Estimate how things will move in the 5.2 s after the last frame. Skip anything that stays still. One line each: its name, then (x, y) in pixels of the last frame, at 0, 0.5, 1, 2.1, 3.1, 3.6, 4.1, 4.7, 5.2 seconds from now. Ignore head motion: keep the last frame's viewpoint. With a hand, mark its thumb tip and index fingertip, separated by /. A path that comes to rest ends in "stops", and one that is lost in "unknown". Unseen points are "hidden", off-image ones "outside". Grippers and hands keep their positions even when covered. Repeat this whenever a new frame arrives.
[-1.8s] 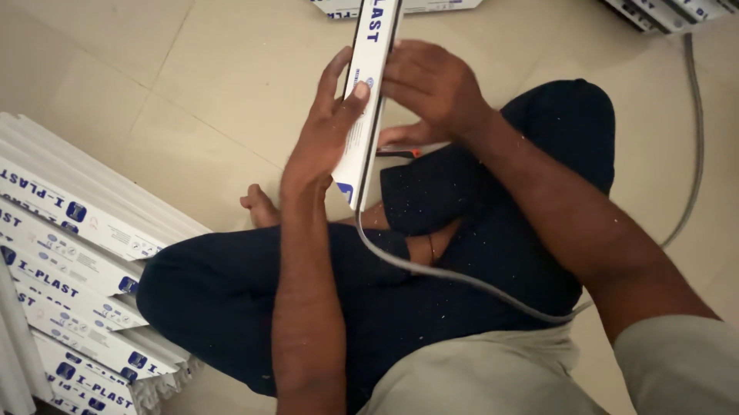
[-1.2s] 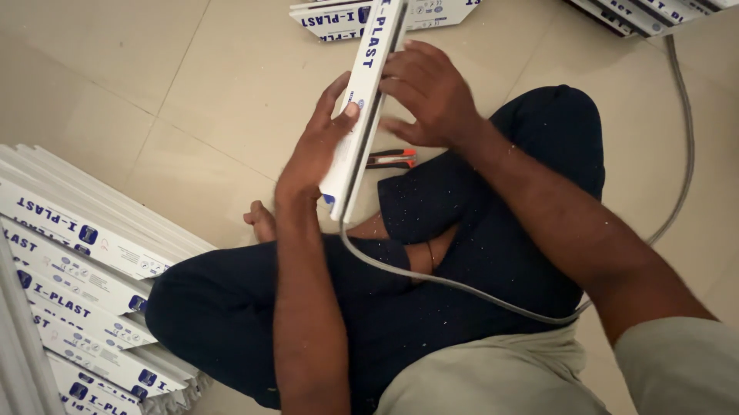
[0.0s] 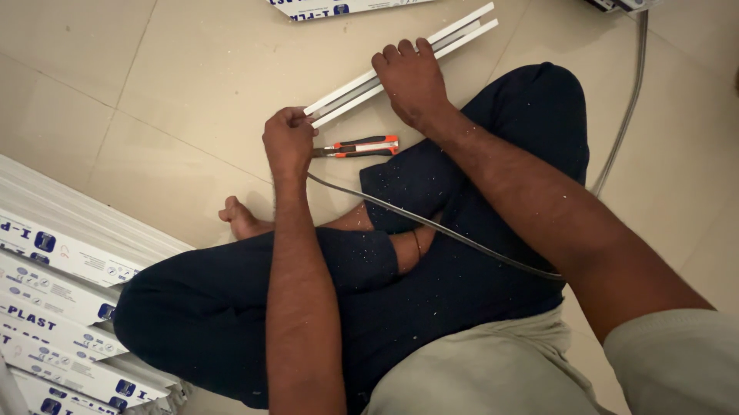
white I-PLAST plastic profile: (401, 67) (401, 59) (402, 71) (391, 65) (391, 65) (404, 57) (397, 61) (368, 52) (281, 85)
orange and black utility knife: (358, 148) (358, 148) (358, 148) (330, 123) (365, 128) (368, 96) stops
long gray sealing strip: (445, 231) (442, 219) (436, 225) (419, 205) (439, 228) stops
left hand: (304, 124)/(307, 113) (307, 119)/(309, 109) (307, 123)/(311, 113) (309, 121)/(308, 116) (321, 100)/(296, 93) (339, 103)/(332, 84) (345, 103)/(324, 72) (333, 90)/(281, 60) (286, 67)/(299, 70)
right hand: (400, 80)/(385, 65) (392, 67)/(384, 56) (403, 82)/(386, 69) (367, 123)/(357, 103) (396, 129)/(381, 104) (367, 92)/(363, 86) (380, 84)/(387, 69) (376, 78)/(361, 32) unknown

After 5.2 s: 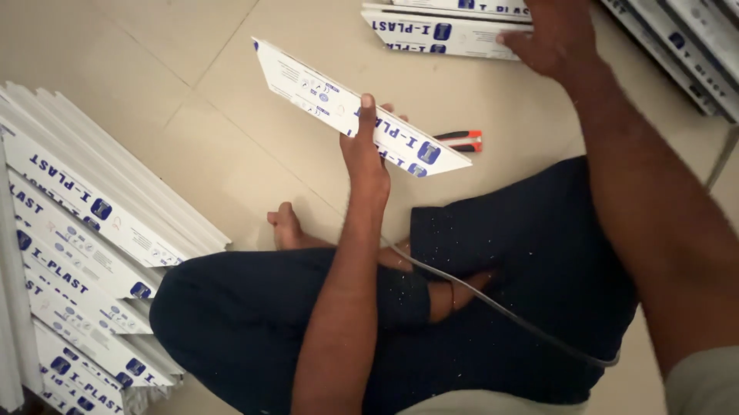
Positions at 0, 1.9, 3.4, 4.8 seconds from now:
white I-PLAST plastic profile: (462, 37) (370, 130) (410, 16) outside
white I-PLAST plastic profile: (468, 6) (479, 28) (502, 32) (502, 32)
left hand: (366, 99)/(374, 98) (382, 115)/(359, 108) (368, 7)/outside outside

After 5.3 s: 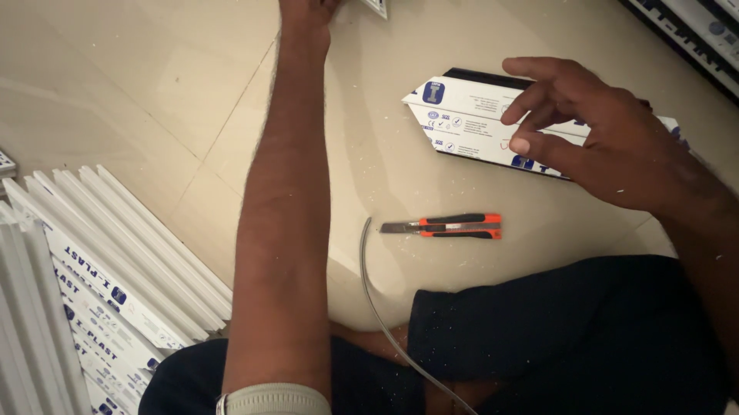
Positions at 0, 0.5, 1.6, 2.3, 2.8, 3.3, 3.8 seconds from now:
white I-PLAST plastic profile: (522, 152) (522, 152) (559, 222) (446, 138) outside hidden hidden
white I-PLAST plastic profile: (508, 98) (508, 98) (605, 81) (588, 59) (588, 59) (588, 59) (617, 77)
right hand: (518, 144)/(513, 67) (554, 120)/(560, 69) (597, 107)/(604, 52) (623, 123)/(677, 66) (587, 126)/(577, 78) (583, 118)/(563, 75) (623, 115)/(651, 29)

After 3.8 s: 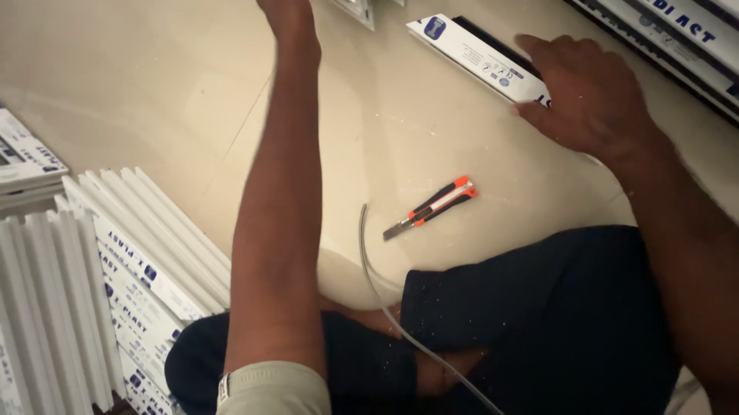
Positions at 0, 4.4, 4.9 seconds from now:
left hand: outside (300, 160)/(295, 143) (306, 149)/(304, 127)
right hand: (520, 109)/(528, 39) (321, 92)/(300, 78) (462, 342)/(469, 312)

